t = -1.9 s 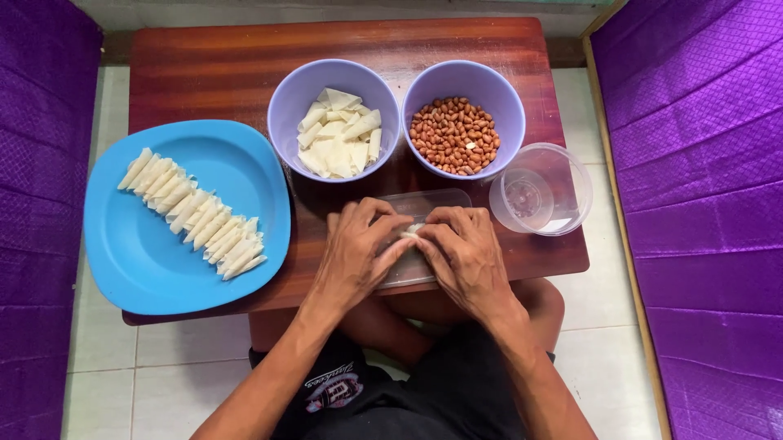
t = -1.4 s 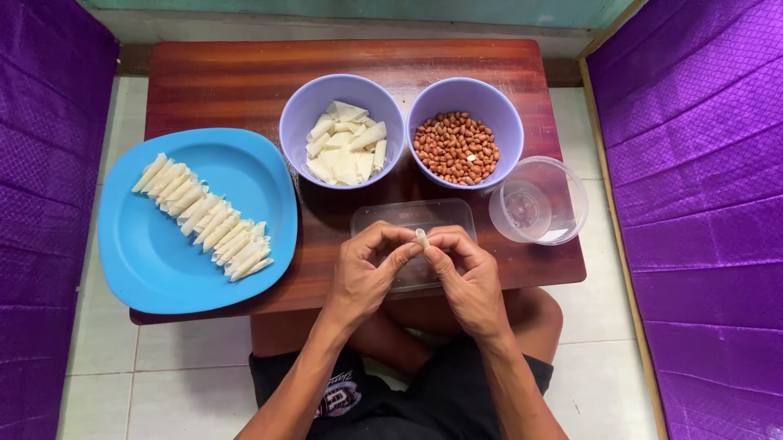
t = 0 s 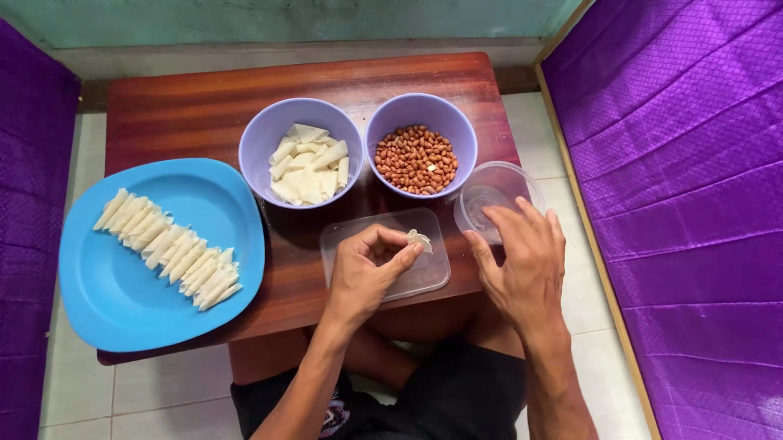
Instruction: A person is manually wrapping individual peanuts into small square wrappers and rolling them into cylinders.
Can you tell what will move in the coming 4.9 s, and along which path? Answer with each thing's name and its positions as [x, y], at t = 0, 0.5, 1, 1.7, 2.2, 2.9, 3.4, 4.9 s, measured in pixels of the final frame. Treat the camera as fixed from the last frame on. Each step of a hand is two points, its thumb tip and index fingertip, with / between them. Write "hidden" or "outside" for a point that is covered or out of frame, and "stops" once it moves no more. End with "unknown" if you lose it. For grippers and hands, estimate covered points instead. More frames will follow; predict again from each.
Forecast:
small white pastry wrapper: [418, 241] [423, 235] [411, 245] [399, 252] [380, 272] [290, 322] [166, 322] [75, 224]
left hand: [422, 252]/[414, 244] [429, 242]/[419, 236] [418, 257]/[409, 249] [401, 267]/[404, 258] [387, 284]/[389, 260] [280, 325]/[280, 312] [159, 336]/[150, 325] [66, 234]/[77, 231]
right hand: [464, 230]/[483, 209] [452, 249]/[453, 232] [420, 252]/[415, 247] [404, 267]/[404, 259] [394, 300]/[382, 276] [303, 326]/[288, 311] [191, 327]/[171, 318] [81, 214]/[86, 218]

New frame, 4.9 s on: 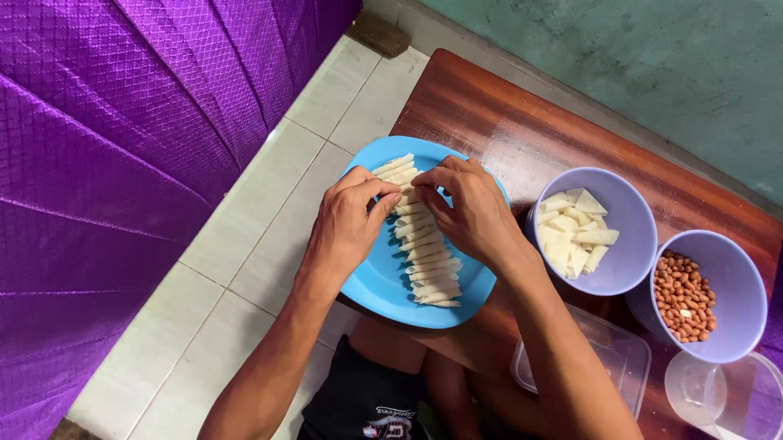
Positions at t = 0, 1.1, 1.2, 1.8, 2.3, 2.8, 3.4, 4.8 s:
small white pastry wrapper: hidden hidden hidden [617, 330] [602, 351] [584, 361] [584, 369] [598, 363]
left hand: [395, 193]/[399, 193] [593, 256]/[600, 244] [600, 262]/[607, 249] [668, 356]/[663, 348] [653, 376]/[646, 370] [637, 381]/[642, 380] [645, 385]/[658, 388] [627, 379]/[645, 382]
right hand: [420, 186]/[415, 188] [607, 241]/[604, 238] [626, 254]/[627, 248] [633, 354]/[649, 317] [663, 372]/[655, 356] [626, 381]/[622, 367] [626, 390]/[626, 380] [653, 394]/[648, 382]

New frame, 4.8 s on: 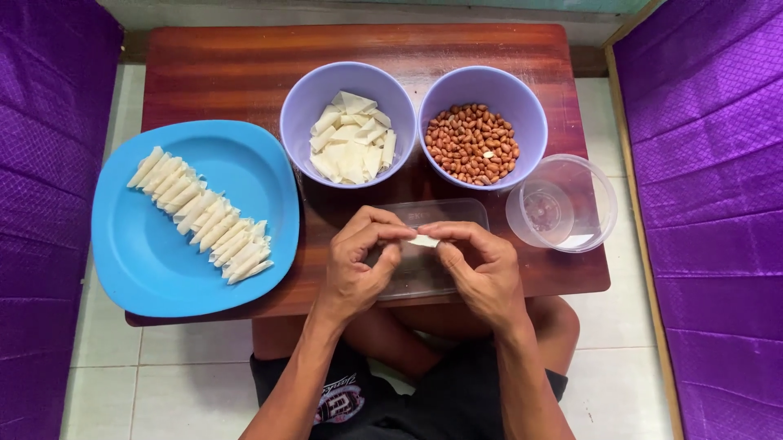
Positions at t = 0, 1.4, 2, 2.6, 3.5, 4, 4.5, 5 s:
left hand: [404, 241]/[415, 235] [386, 227]/[394, 209] [429, 102]/[438, 71] [424, 223]/[440, 216] [407, 266]/[410, 262] [402, 257]/[407, 252] [411, 260]/[409, 260] [412, 266]/[409, 264]
right hand: [433, 241]/[427, 234] [439, 249]/[438, 229] [456, 124]/[461, 126] [463, 214]/[455, 206] [431, 255]/[426, 249] [435, 248]/[431, 238] stops

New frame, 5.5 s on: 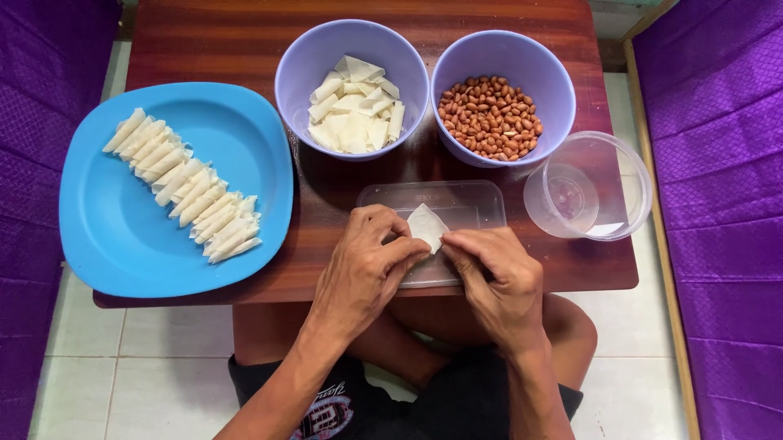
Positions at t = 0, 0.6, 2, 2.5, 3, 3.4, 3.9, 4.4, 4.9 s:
small white pastry wrapper: [426, 227] [429, 224] [421, 222] [416, 222] [410, 226] [407, 224] [407, 221] [415, 210] [423, 214]
left hand: [423, 251]/[422, 253] [422, 248]/[418, 248] [420, 242]/[414, 240] [420, 240]/[415, 238] [419, 236]/[414, 226] [416, 235]/[410, 226] [416, 234]/[407, 233] [408, 222]/[407, 196] [427, 228]/[422, 221]
right hand: [445, 244]/[442, 238] [430, 255]/[426, 239] [433, 238]/[428, 237] [435, 233]/[428, 229] [436, 227]/[438, 231] [439, 224]/[442, 232] [433, 224]/[438, 233] [435, 222]/[425, 218] [435, 230]/[422, 226]

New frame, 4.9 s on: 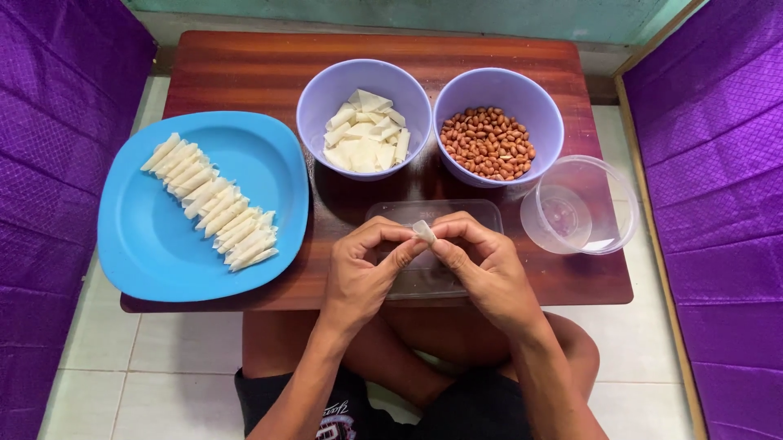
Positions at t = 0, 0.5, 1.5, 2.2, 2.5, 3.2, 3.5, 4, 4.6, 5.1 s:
small white pastry wrapper: [423, 232] [434, 235] [431, 237] [431, 235] [429, 235] [497, 223] [499, 237] [457, 264] [361, 303] [265, 292]
left hand: [427, 243]/[422, 238] [428, 245]/[430, 240] [429, 248]/[423, 239] [432, 249]/[434, 236] [432, 248]/[429, 237] [500, 238]/[489, 211] [503, 253]/[492, 219] [477, 287]/[467, 244] [346, 311]/[345, 304] [241, 307]/[240, 294]
right hand: [434, 246]/[423, 242] [441, 246]/[432, 244] [429, 255]/[422, 243] [440, 252]/[436, 247] [442, 247]/[435, 240] [589, 228]/[596, 192] [540, 251]/[543, 221] [472, 278]/[456, 271] [382, 303]/[370, 294] [292, 294]/[282, 287]

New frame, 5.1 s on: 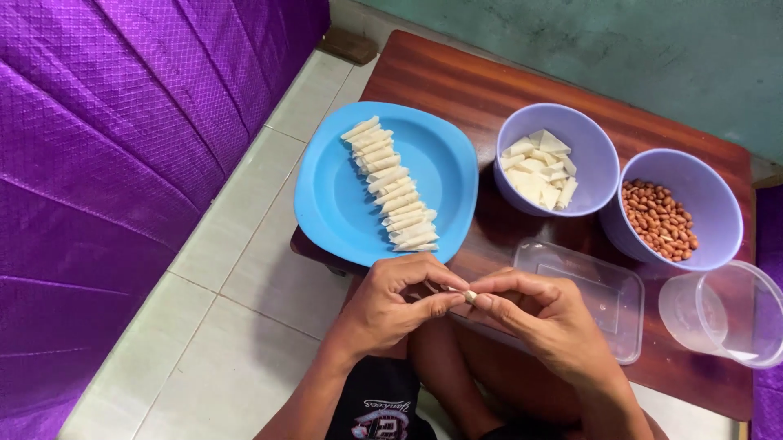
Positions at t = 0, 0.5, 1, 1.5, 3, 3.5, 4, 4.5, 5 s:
small white pastry wrapper: [470, 296] [360, 127] [358, 126] [359, 124] hidden hidden hidden hidden hidden
small white pastry wrapper: hidden hidden hidden hidden hidden [605, 269] [610, 310] [599, 296] [592, 293]
left hand: [460, 304]/[464, 292] [355, 137]/[357, 131] [354, 133]/[351, 134] [349, 120]/[349, 127] [561, 175]/[560, 159] [624, 263]/[638, 233] [616, 300]/[627, 264] [607, 302]/[614, 276] [593, 286]/[590, 282]
right hand: [485, 306]/[469, 295] [374, 125]/[370, 127] [373, 128]/[374, 127] [376, 125]/[374, 125] [602, 216]/[613, 193] [614, 264]/[601, 241] [601, 315]/[609, 278] [599, 297]/[614, 281] [604, 292]/[605, 284]

